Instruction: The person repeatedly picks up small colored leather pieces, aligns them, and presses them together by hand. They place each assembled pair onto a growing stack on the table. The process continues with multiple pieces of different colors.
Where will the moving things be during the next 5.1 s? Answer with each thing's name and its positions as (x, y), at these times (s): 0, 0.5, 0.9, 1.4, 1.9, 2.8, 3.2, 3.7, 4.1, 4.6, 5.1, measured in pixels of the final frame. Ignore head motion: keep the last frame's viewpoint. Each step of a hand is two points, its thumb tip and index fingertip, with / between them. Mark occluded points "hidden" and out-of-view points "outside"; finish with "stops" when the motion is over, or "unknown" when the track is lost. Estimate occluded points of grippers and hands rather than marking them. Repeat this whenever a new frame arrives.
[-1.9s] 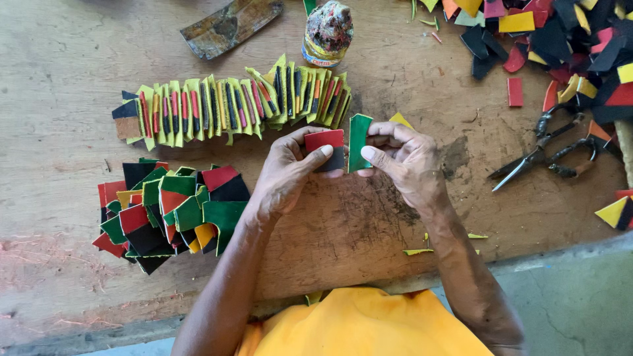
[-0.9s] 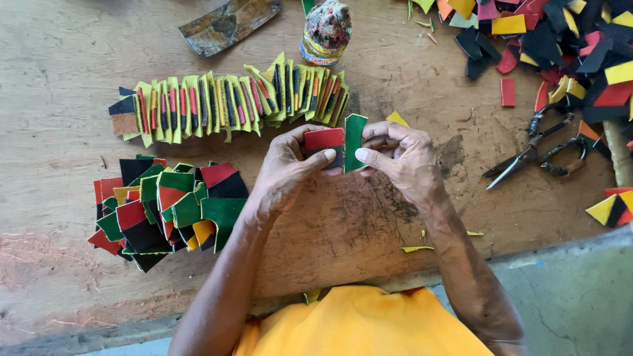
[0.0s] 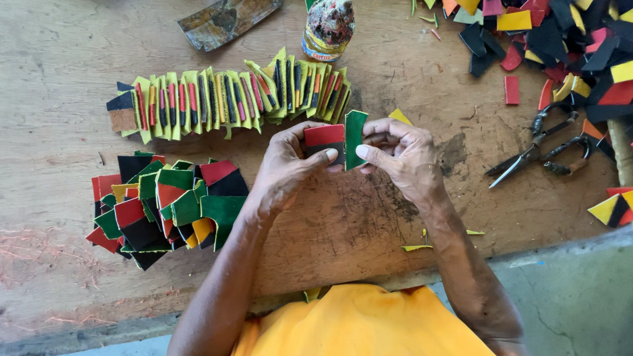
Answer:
left hand: (337, 152)/(336, 135) (340, 158)/(337, 135) (340, 159)/(332, 129) (339, 159)/(332, 128) (342, 161)/(331, 123) (343, 154)/(336, 123) (346, 154)/(335, 125) (342, 154)/(342, 128) (342, 149)/(337, 126) (342, 150)/(337, 122) (339, 145)/(335, 128)
right hand: (356, 146)/(357, 127) (350, 156)/(351, 130) (348, 153)/(351, 131) (347, 152)/(351, 132) (348, 152)/(354, 129) (357, 153)/(357, 133) (350, 148)/(354, 132) (356, 148)/(362, 132) (353, 152)/(358, 139) stops

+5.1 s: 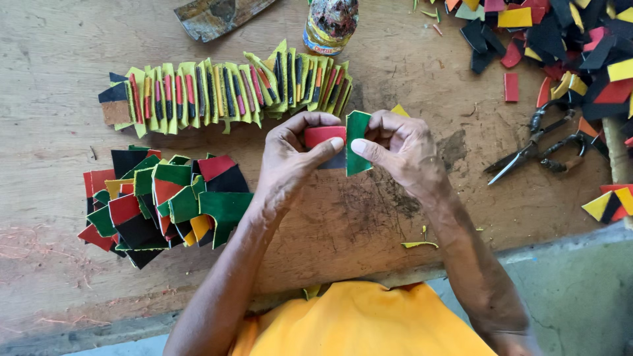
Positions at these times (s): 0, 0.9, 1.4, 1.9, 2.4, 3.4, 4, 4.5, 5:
red and black leather piece: (327, 145) (328, 151) (329, 158) (328, 158) (329, 161) (335, 151) (337, 147) (337, 148) (365, 169)
narrow green leather piece: (357, 142) (357, 148) (357, 154) (356, 154) (357, 158) (365, 147) (366, 143) (362, 143) (384, 165)
small yellow rectangular piece: (400, 112) (400, 112) (400, 112) (400, 112) (400, 112) (400, 112) (400, 112) (400, 112) (422, 134)
left hand: (341, 142)/(337, 125) (343, 146)/(341, 133) (341, 145)/(338, 130) (340, 143)/(336, 129) (341, 148)/(338, 131) (348, 150)/(346, 137) (348, 147)/(347, 130) (353, 160)/(350, 136) (359, 183)/(365, 157)
right hand: (356, 147)/(359, 136) (356, 149)/(359, 137) (355, 140)/(354, 135) (356, 141)/(354, 135) (355, 145)/(353, 140) (366, 149)/(361, 146) (363, 145)/(357, 142) (360, 151)/(369, 153) (417, 135)/(427, 131)

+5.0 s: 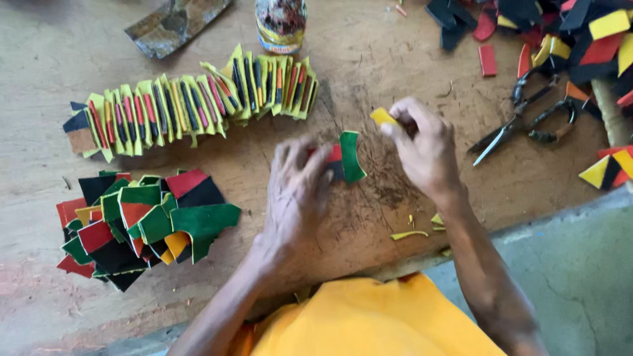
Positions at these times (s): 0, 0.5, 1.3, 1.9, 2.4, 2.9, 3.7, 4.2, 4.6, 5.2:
narrow green leather piece: (350, 156) (354, 147) (358, 165) (354, 158) (357, 160) (354, 175) (351, 183) (351, 182) (353, 181) (351, 172)
small yellow rectangular piece: (385, 120) (339, 153) (343, 181) (336, 164) (342, 180) (352, 163) (333, 161) (332, 148) (344, 163) (362, 123)
left hand: (329, 176)/(330, 150) (332, 195)/(329, 175) (327, 195)/(324, 175) (330, 196)/(327, 175) (332, 199)/(327, 177) (330, 220)/(339, 193) (337, 238)/(341, 204) (345, 238)/(342, 210) (346, 230)/(343, 200) (336, 188)/(322, 154)
right hand: (381, 122)/(390, 117) (347, 156)/(359, 161) (347, 168)/(356, 175) (339, 167)/(353, 173) (348, 174)/(360, 178) (362, 165)/(373, 161) (337, 157)/(344, 155) (345, 160)/(354, 161) (335, 151)/(345, 150) (365, 116)/(380, 106)

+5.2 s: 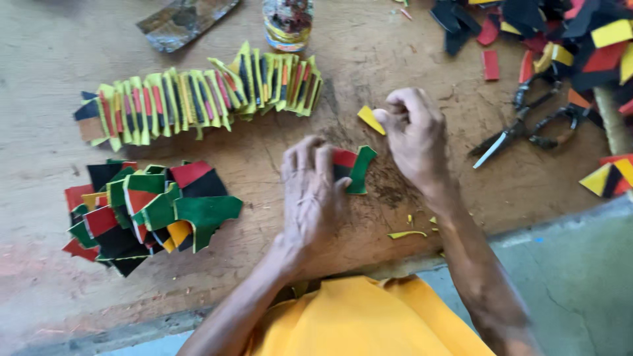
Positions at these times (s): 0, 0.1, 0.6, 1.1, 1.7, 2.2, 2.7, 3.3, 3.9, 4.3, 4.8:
red and black leather piece: (342, 166) (341, 164) (208, 195) (209, 209) stops
narrow green leather piece: (360, 169) (357, 171) (228, 183) stops
small yellow rectangular piece: (372, 120) (366, 116) (386, 111) stops
brown and purple leather piece: hidden hidden hidden hidden hidden hidden (369, 81) (356, 77) (344, 117) (336, 146) (327, 135)
forked green leather piece with yellow back: hidden hidden hidden hidden hidden (331, 73) (370, 66) (351, 63) (349, 130) (354, 162) (372, 142)
left hand: (344, 182)/(330, 148) (340, 175)/(333, 153) (204, 207)/(183, 180) (275, 161)/(280, 123) (306, 103)/(320, 60) (303, 99)/(323, 58) (312, 94)/(317, 57) (321, 103)/(323, 73) (336, 118)/(343, 98) (333, 137)/(339, 125) (329, 123)/(330, 111)
right hand: (374, 112)/(389, 102) (380, 121)/(390, 111) (257, 227)/(231, 196) (317, 137)/(320, 119) (341, 92)/(340, 75) (330, 89)/(343, 54) (373, 79)/(380, 67) (360, 69)/(356, 62) (362, 153)/(359, 125) (353, 165)/(353, 153) (364, 151)/(374, 131)

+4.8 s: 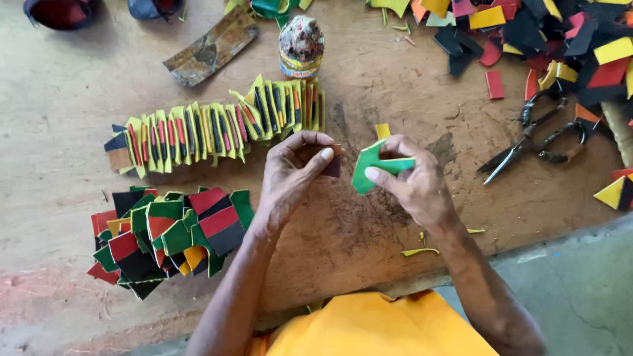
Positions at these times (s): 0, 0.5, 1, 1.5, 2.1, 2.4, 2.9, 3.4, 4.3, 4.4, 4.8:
forked green leather piece with yellow back: (374, 166) (361, 155) (360, 154) (360, 154) (358, 152) (361, 156) (361, 159) (360, 160) (362, 156) stops
left hand: (333, 150)/(334, 139) (333, 157)/(335, 142) (333, 158)/(336, 144) (334, 158)/(337, 145) (333, 156)/(334, 143) (337, 162)/(341, 149) (336, 159)/(342, 153) (339, 160)/(342, 155) stops
right hand: (367, 174)/(375, 156) (361, 159)/(370, 132) (357, 157)/(367, 126) (359, 156)/(369, 127) (359, 157)/(371, 130) (357, 157)/(364, 136) (353, 155)/(364, 139) (351, 157)/(363, 136) (357, 161)/(362, 140) (359, 166)/(361, 151) (359, 164)/(361, 154)

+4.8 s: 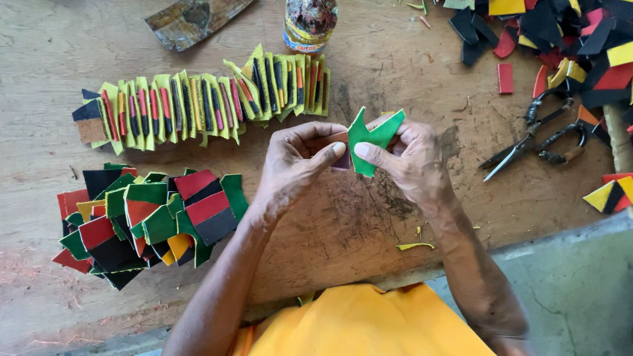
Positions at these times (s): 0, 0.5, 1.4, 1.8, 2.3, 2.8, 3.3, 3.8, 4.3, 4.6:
small yellow rectangular piece: (387, 117) (387, 117) (387, 117) (387, 117) (387, 117) (397, 127) (396, 158) (388, 164) (381, 170) (376, 174)
brown and purple leather piece: (338, 149) (337, 148) (333, 142) (335, 140) (330, 144) (345, 176) (349, 186) (340, 183) stops
forked green leather piece with yellow back: (369, 140) (366, 141) (370, 138) (372, 134) (365, 139) (372, 172) (364, 164) (350, 154) (351, 153) (357, 160)
left hand: (341, 146)/(345, 132) (344, 152)/(347, 129) (342, 149)/(344, 129) (343, 151)/(345, 138) (345, 156)/(347, 139) (341, 183)/(330, 173) (341, 201)/(337, 174) (337, 203)/(332, 184) (334, 202)/(330, 187) (326, 199)/(325, 185)
right hand: (361, 148)/(364, 137) (359, 149)/(362, 136) (360, 156)/(362, 149) (364, 151)/(368, 143) (354, 154)/(357, 151) (399, 144)/(411, 125) (389, 152)/(398, 144) (342, 174)/(351, 167) (356, 177)/(363, 177) (379, 188)/(385, 180)

